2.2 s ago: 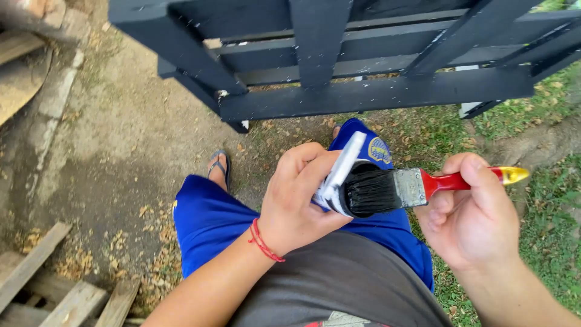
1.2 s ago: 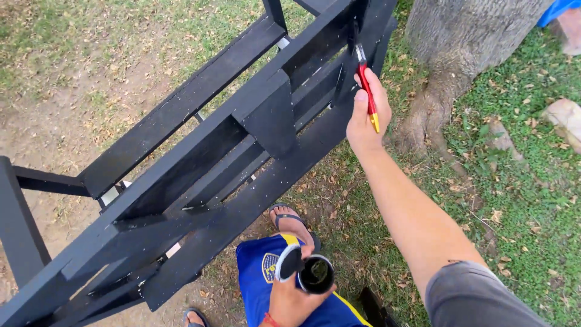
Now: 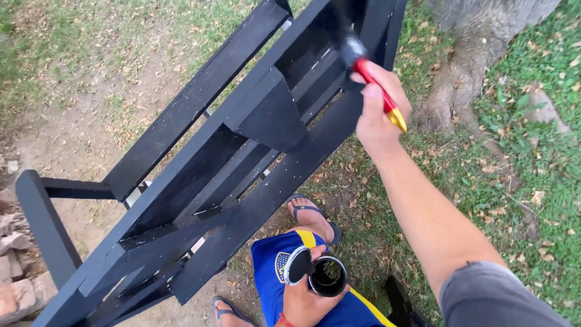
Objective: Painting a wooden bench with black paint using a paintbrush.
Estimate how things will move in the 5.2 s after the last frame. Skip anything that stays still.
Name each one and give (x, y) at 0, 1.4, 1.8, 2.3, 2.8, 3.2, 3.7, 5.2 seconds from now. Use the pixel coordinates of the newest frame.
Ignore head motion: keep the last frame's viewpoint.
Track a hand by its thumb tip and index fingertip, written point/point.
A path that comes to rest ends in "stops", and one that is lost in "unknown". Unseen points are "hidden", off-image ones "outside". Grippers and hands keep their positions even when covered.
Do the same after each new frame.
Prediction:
paintbrush with red and yellow handle: (365, 69) (368, 92) (358, 99) (358, 97) (357, 95) (338, 96) (349, 86) (343, 78)
small black paint can with attached lid: (327, 277) (335, 272) (335, 272) (334, 273) (336, 272) (333, 271) (335, 267) (330, 273)
left hand: (347, 284)/(322, 252) (355, 280)/(333, 249) (355, 280)/(331, 249) (354, 280)/(332, 249) (355, 279)/(333, 248) (355, 279)/(335, 248) (357, 276)/(342, 256) (351, 281)/(333, 257)
right hand: (371, 84)/(366, 65) (377, 97)/(377, 88) (358, 106)/(351, 104) (367, 106)/(362, 97) (361, 99)/(352, 97) (337, 99)/(331, 95) (355, 74)/(354, 86) (343, 86)/(341, 83)

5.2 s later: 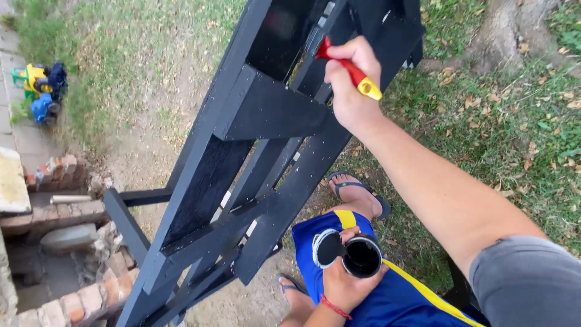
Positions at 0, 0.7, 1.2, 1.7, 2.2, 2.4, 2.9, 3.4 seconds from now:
paintbrush with red and yellow handle: (330, 52) (349, 63) (335, 70) (358, 60) (380, 23) (337, 71) (312, 62) (311, 60)
right hand: (332, 61)/(329, 59) (358, 66)/(355, 64) (336, 81)/(333, 81) (359, 70)/(352, 72) (382, 36)/(386, 30) (344, 79)/(339, 79) (309, 70)/(303, 74) (315, 51)/(303, 65)

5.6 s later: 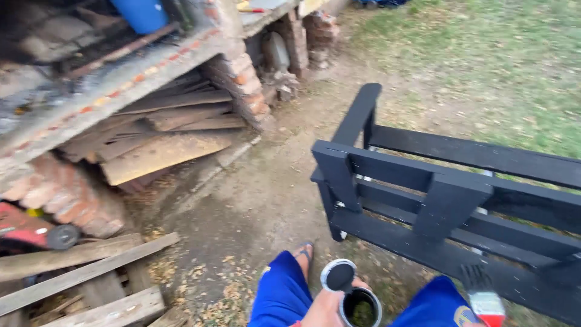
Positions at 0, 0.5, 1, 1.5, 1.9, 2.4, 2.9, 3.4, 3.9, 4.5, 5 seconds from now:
paintbrush with red and yellow handle: (490, 313) outside outside outside outside outside outside outside outside outside outside
small black paint can with attached lid: hidden (401, 326) outside outside outside outside outside outside outside outside outside
right hand: (491, 287)/(497, 269) outside outside outside outside outside outside outside outside outside outside

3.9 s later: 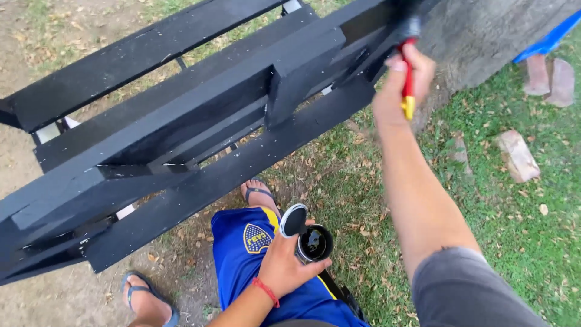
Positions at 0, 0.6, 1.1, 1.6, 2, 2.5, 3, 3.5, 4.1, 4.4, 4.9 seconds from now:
paintbrush with red and yellow handle: (409, 49) (401, 52) (411, 63) (407, 50) (421, 57) (396, 52) (409, 64) (414, 24) (417, 61) (469, 35) (490, 30)
right hand: (397, 64)/(397, 52) (401, 62)/(397, 56) (418, 65)/(413, 62) (409, 57)/(405, 51) (416, 69)/(413, 57) (410, 59)/(404, 57) (419, 61)/(414, 64) (426, 21)/(415, 20) (430, 54)/(424, 51) (480, 34)/(472, 23) (503, 29)/(491, 26)

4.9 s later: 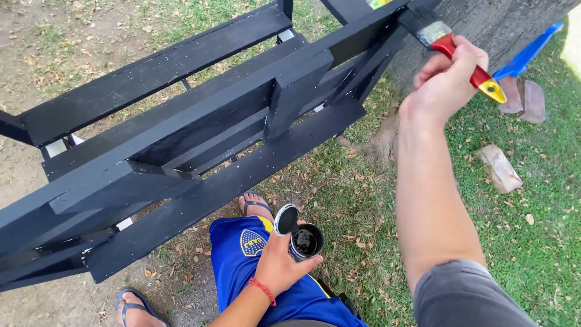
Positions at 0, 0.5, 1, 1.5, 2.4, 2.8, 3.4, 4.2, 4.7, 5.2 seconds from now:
paintbrush with red and yellow handle: (448, 49) (399, 91) (373, 78) (403, 44) (390, 67) (373, 75) (382, 74) (378, 70) (428, 41) (432, 37)
small black paint can with attached lid: (305, 241) (313, 243) (317, 240) (318, 240) (316, 238) (313, 238) stops
left hand: (322, 258)/(305, 228) (327, 257)/(311, 226) (334, 250)/(317, 230) (335, 251)/(317, 228) (330, 253)/(315, 222) (328, 253)/(314, 222) (325, 256)/(313, 221) stops
right hand: (458, 48)/(449, 46) (400, 85)/(395, 87) (370, 72)/(356, 79) (404, 40)/(396, 40) (384, 79)/(383, 72) (366, 89)/(365, 85) (381, 78)/(377, 76) (377, 70)/(371, 75) (431, 47)/(423, 48) (437, 36)/(431, 38)

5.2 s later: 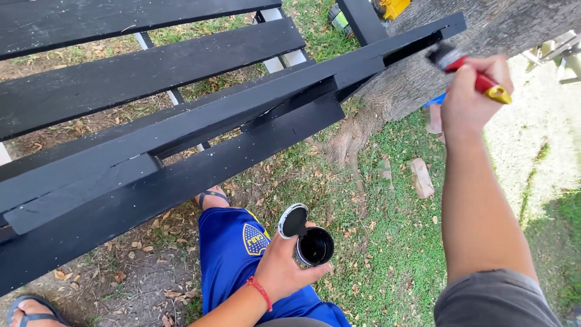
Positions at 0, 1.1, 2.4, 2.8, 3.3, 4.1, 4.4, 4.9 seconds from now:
paintbrush with red and yellow handle: (463, 69) (412, 97) (390, 149) (388, 182) (361, 194) (356, 272) (359, 311) outside
small black paint can with attached lid: (314, 247) (314, 247) (314, 252) (316, 261) (281, 291) outside outside outside
left hand: (328, 266)/(315, 230) (329, 266)/(316, 229) (326, 271)/(314, 235) (330, 280)/(317, 244) (305, 303)/(287, 277) outside outside outside
right hand: (466, 70)/(464, 71) (409, 98)/(407, 98) (388, 147)/(387, 148) (392, 176)/(387, 182) (366, 187)/(357, 195) (371, 270)/(354, 259) (398, 303)/(373, 287) outside

